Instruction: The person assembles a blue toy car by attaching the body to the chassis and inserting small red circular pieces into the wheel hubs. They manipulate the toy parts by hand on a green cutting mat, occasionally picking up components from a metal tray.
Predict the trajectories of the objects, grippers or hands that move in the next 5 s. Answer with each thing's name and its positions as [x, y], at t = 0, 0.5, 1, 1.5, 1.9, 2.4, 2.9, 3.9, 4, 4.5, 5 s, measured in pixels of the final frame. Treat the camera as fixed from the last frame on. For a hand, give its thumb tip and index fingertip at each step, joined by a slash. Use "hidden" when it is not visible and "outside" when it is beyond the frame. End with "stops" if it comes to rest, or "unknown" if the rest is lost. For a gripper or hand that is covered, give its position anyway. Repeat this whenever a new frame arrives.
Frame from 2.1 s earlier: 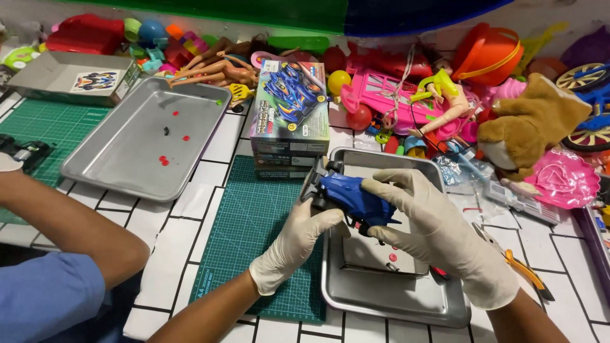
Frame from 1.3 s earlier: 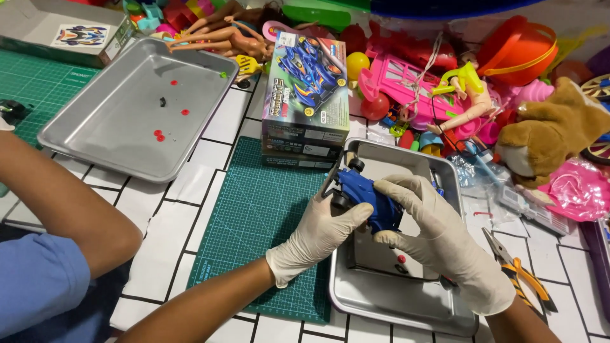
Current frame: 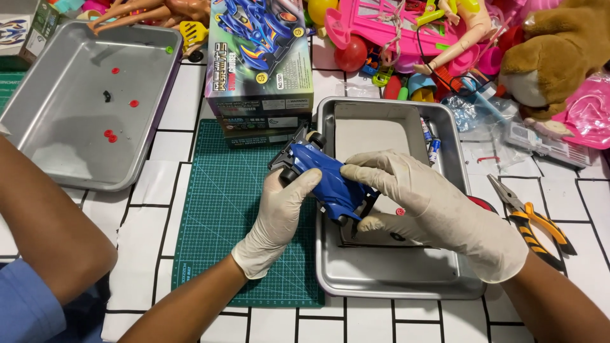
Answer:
blue toy car: [326, 181] [319, 179] [322, 182] [326, 174] [313, 160] [315, 162] [314, 163] [325, 101] [342, 90] [350, 86] [348, 92]
small black body clip: [397, 236] [397, 236] [397, 236] [397, 236] [397, 236] hidden hidden [399, 135] [420, 128] [420, 112] [416, 116]
left hand: [316, 170]/[325, 169] [307, 164]/[314, 161] [314, 166]/[321, 161] [330, 179]/[332, 153] [321, 168]/[320, 148] [331, 173]/[317, 147] [325, 172]/[325, 150] [341, 105]/[331, 83] [365, 95]/[350, 63] [377, 93]/[355, 66] [382, 104]/[366, 81]
right hand: [354, 225]/[343, 169] [367, 208]/[341, 166] [362, 188]/[336, 179] [368, 182]/[339, 171] [394, 176]/[387, 137] [391, 242]/[392, 234] [393, 214]/[397, 217] [407, 139]/[416, 144] [425, 127]/[439, 131] [426, 107]/[434, 111] [424, 102]/[430, 111]

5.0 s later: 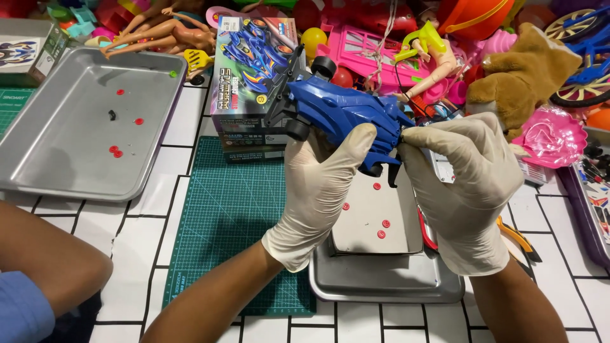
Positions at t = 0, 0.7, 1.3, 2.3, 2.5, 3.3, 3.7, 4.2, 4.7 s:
blue toy car: [343, 116] [347, 121] [347, 122] [346, 126] stops
small black body clip: [400, 137] [404, 140] [410, 144] [410, 149] [409, 148] [413, 150] [419, 150] [418, 147] [425, 148]
left hand: [372, 127]/[358, 107] [371, 132]/[357, 112] [370, 135]/[357, 112] [375, 142]/[362, 116] [375, 142]/[363, 117] [380, 146]/[374, 120] [379, 146]/[366, 115] [379, 146]/[364, 108] [373, 149]/[363, 118]
right hand: [407, 126]/[412, 134] [406, 129]/[417, 138] [400, 149]/[417, 135] [412, 142]/[416, 146] [411, 143]/[414, 147] [405, 148]/[419, 150] [411, 147]/[425, 149] [410, 147]/[424, 145] [422, 148]/[428, 141]

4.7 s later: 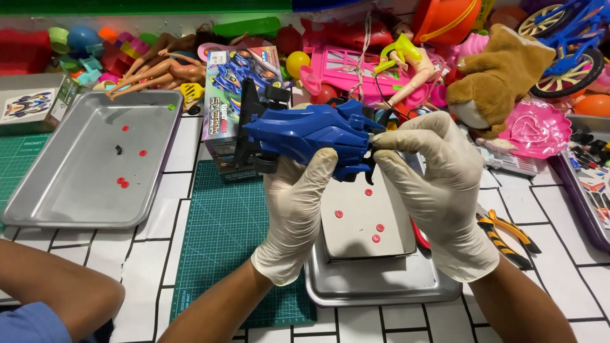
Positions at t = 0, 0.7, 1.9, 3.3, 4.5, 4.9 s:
blue toy car: [310, 135] [320, 140] [325, 139] [318, 134] [306, 126] [308, 142]
left hand: [331, 151]/[322, 126] [345, 159]/[328, 123] [346, 157]/[327, 116] [334, 147]/[328, 118] [314, 133]/[312, 122] [325, 156]/[322, 143]
right hand: [378, 147]/[382, 140] [381, 151]/[391, 157] [385, 146]/[394, 162] [390, 140]/[399, 157] [397, 145]/[402, 148] [403, 189]/[408, 178]

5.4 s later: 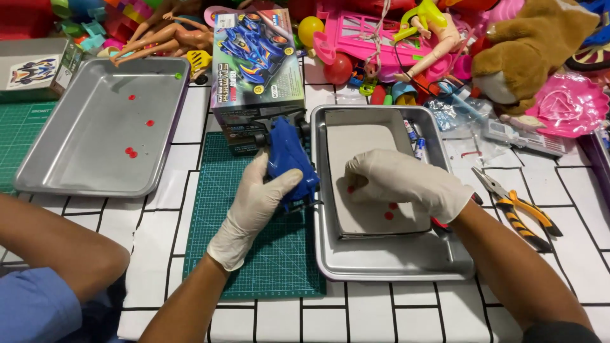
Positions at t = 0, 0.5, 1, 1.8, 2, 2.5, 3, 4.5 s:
blue toy car: [289, 160] [309, 175] [320, 184] [321, 186] [321, 187] [320, 187] [321, 188] [308, 179]
small red round roller: [351, 189] [347, 170] [342, 146] [342, 148] [341, 148] [342, 149] [343, 150] [297, 129]
left hand: [308, 173]/[297, 156] [320, 190]/[312, 169] [328, 199]/[323, 174] [333, 208]/[331, 179] [333, 207]/[330, 176] [334, 209]/[333, 176] [329, 205]/[327, 179] [301, 174]/[303, 153]
right hand: [356, 198]/[355, 191] [357, 187]/[352, 181] [346, 151]/[344, 141] [345, 150]/[343, 142] [346, 149]/[344, 142] [345, 147]/[340, 140] [352, 146]/[344, 141] [351, 182]/[347, 176]

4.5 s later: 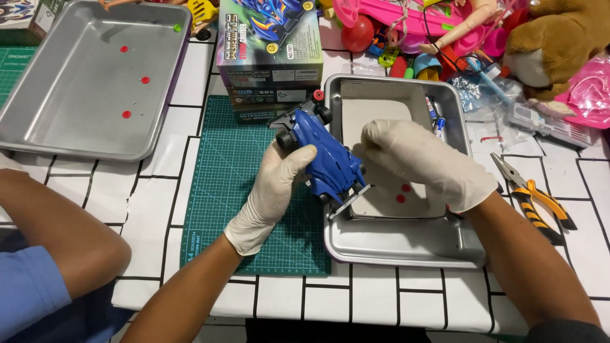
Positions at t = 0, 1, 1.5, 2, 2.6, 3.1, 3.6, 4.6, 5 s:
blue toy car: [322, 154] [385, 157] [425, 134] [421, 139] [422, 139] [420, 140] [420, 139] [416, 139] [414, 141]
small red round roller: [318, 95] [389, 85] [434, 72] [435, 88] [440, 88] [439, 86] [441, 85] [436, 89] [436, 89]
left hand: [315, 148]/[318, 124] [400, 168]/[394, 150] [441, 159]/[418, 66] [425, 167]/[418, 78] [427, 162]/[424, 78] [428, 163]/[423, 77] [430, 163]/[424, 78] [427, 164]/[419, 82] [426, 166]/[419, 86]
right hand: [366, 160]/[362, 154] [451, 91]/[469, 76] [453, 85]/[485, 72] [458, 83]/[478, 78] [457, 84]/[473, 79] [462, 82]/[464, 85] [456, 84]/[461, 87] [452, 85]/[453, 82] [453, 86]/[455, 85]

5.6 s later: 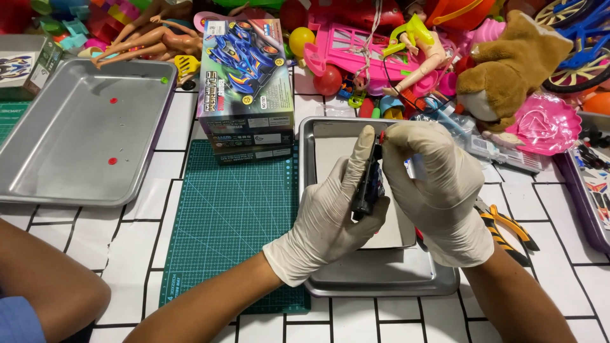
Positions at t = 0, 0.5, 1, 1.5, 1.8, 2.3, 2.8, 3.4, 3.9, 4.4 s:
right hand: [392, 134]/[396, 138] [393, 136]/[395, 139] [398, 134]/[399, 132] [397, 133]/[397, 131] [395, 132]/[395, 135] [392, 133]/[392, 136] [388, 134]/[390, 130] [386, 140]/[386, 139] [389, 138]/[388, 127] [386, 142]/[385, 142]

